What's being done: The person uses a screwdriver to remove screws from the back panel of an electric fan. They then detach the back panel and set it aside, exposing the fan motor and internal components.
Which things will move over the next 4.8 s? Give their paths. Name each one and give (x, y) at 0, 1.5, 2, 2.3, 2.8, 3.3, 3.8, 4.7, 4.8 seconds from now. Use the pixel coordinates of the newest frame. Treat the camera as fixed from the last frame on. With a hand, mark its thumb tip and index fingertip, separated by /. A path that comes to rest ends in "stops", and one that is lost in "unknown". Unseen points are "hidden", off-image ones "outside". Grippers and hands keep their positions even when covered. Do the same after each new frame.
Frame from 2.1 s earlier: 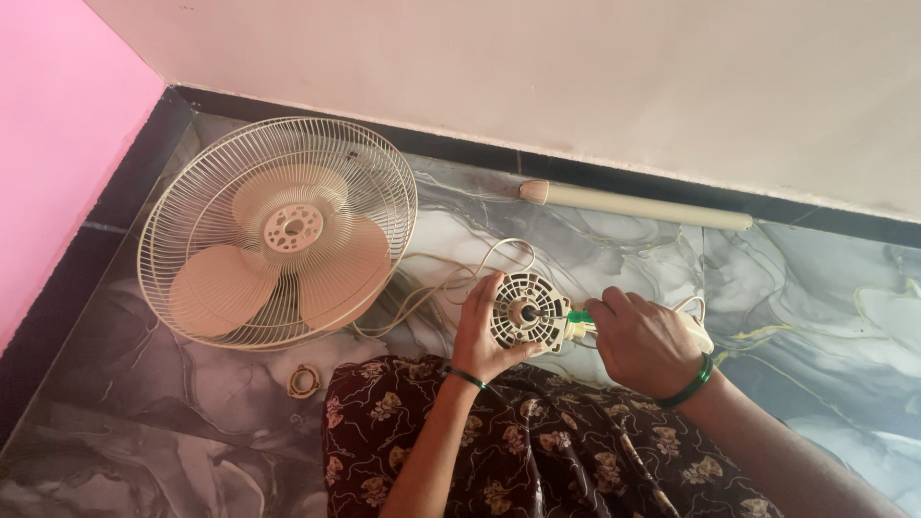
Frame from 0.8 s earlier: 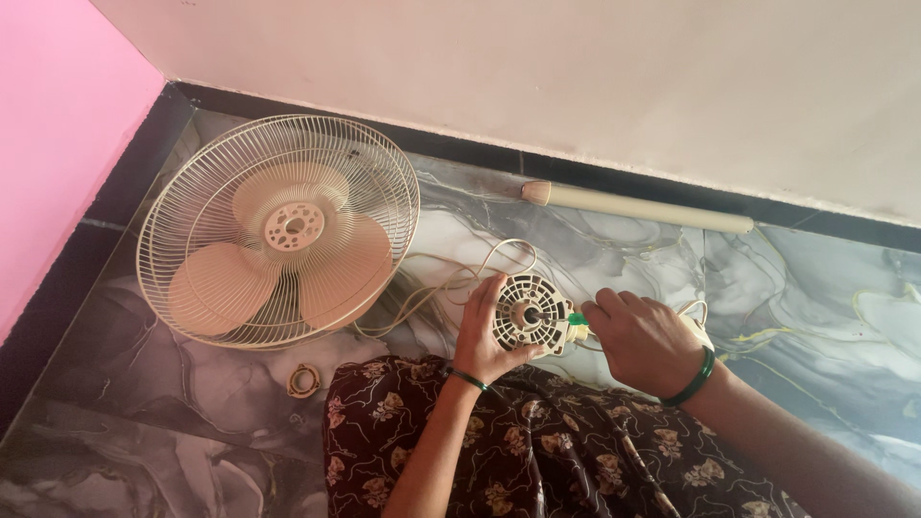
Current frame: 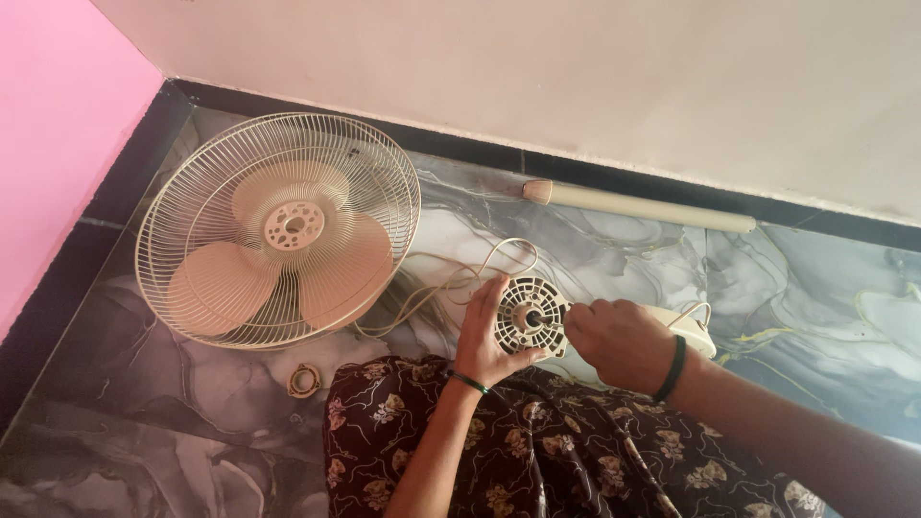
green-handled screwdriver: hidden hidden (560, 295) (558, 294) (553, 291) hidden hidden hidden (524, 309)
cream fan motor body with control panel: (553, 319) (552, 320) (553, 321) (553, 321) (549, 321) (535, 322) (535, 320) (528, 319) (526, 320)
right hand: (602, 344)/(587, 331) (560, 313)/(566, 299) (582, 309)/(551, 296) (580, 311)/(557, 295) (551, 297)/(562, 298) (542, 328)/(526, 327) (544, 323)/(525, 325) (537, 338)/(533, 327) (535, 321)/(535, 320)

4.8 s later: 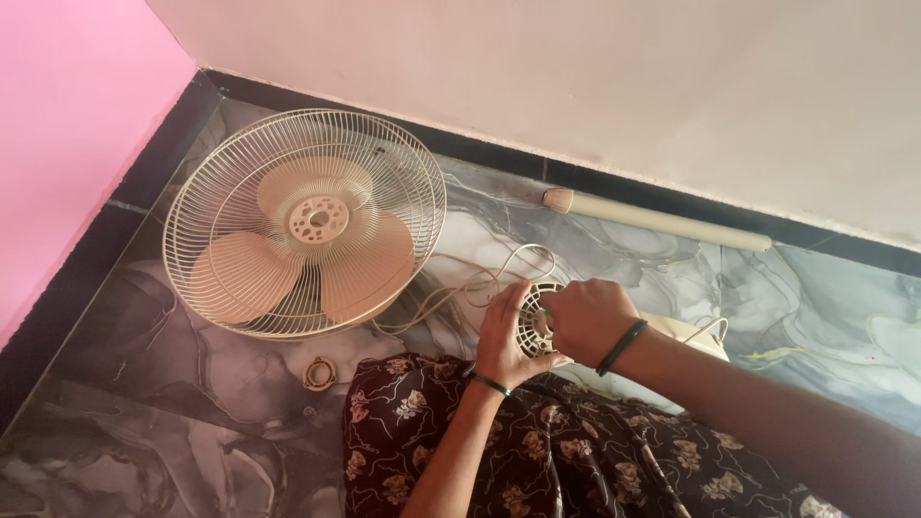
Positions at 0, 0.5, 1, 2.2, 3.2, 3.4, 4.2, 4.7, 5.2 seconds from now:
green-handled screwdriver: (547, 314) (575, 335) (575, 354) (586, 348) (712, 398) stops
cream fan motor body with control panel: (547, 325) (569, 326) (583, 324) (582, 324) (586, 339) (583, 341) (577, 366) (570, 340) (568, 327)
left hand: (565, 359)/(526, 282) (570, 357)/(529, 283) (569, 356)/(530, 282) (567, 357)/(525, 285) (547, 381)/(540, 297) (551, 385)/(539, 303) (556, 412)/(532, 316) (553, 363)/(524, 294) (334, 348)/(332, 343)
right hand: (558, 326)/(557, 325) (579, 333)/(572, 327) (592, 362)/(577, 347) (576, 350)/(577, 345) (736, 393)/(735, 375) (669, 346)/(676, 318) (582, 342)/(574, 323) (576, 312)/(568, 311) (574, 303)/(572, 302)

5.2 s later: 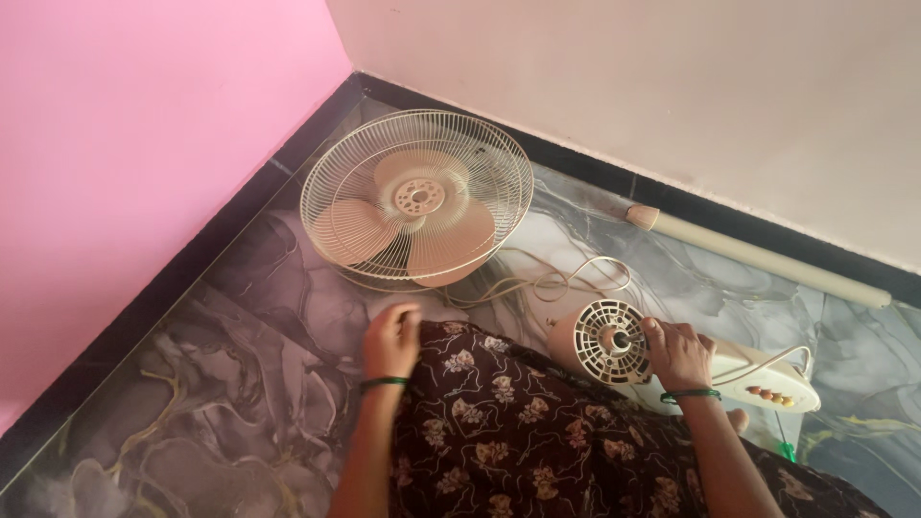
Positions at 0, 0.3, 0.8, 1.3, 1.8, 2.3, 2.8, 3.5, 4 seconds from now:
cream fan motor body with control panel: (639, 347) (635, 346) (637, 339) (633, 334) (640, 338) (644, 357) (653, 360) stops
beige plastic ring nut: (395, 328) (394, 329) hidden hidden hidden hidden (496, 308) (513, 314) (513, 314)
left hand: (414, 312)/(413, 308) (397, 339)/(393, 305) (396, 335)/(407, 317) (411, 367)/(403, 357) (409, 374)/(399, 363) (383, 350)/(369, 334) (498, 331)/(498, 300) (515, 240)/(509, 265) (464, 269)/(465, 261)
right hand: (650, 322)/(648, 323) (646, 321)/(642, 322) (646, 314)/(643, 317) (641, 310)/(641, 313) (647, 316)/(645, 329) (657, 332)/(652, 327) (662, 332)/(657, 329) stops

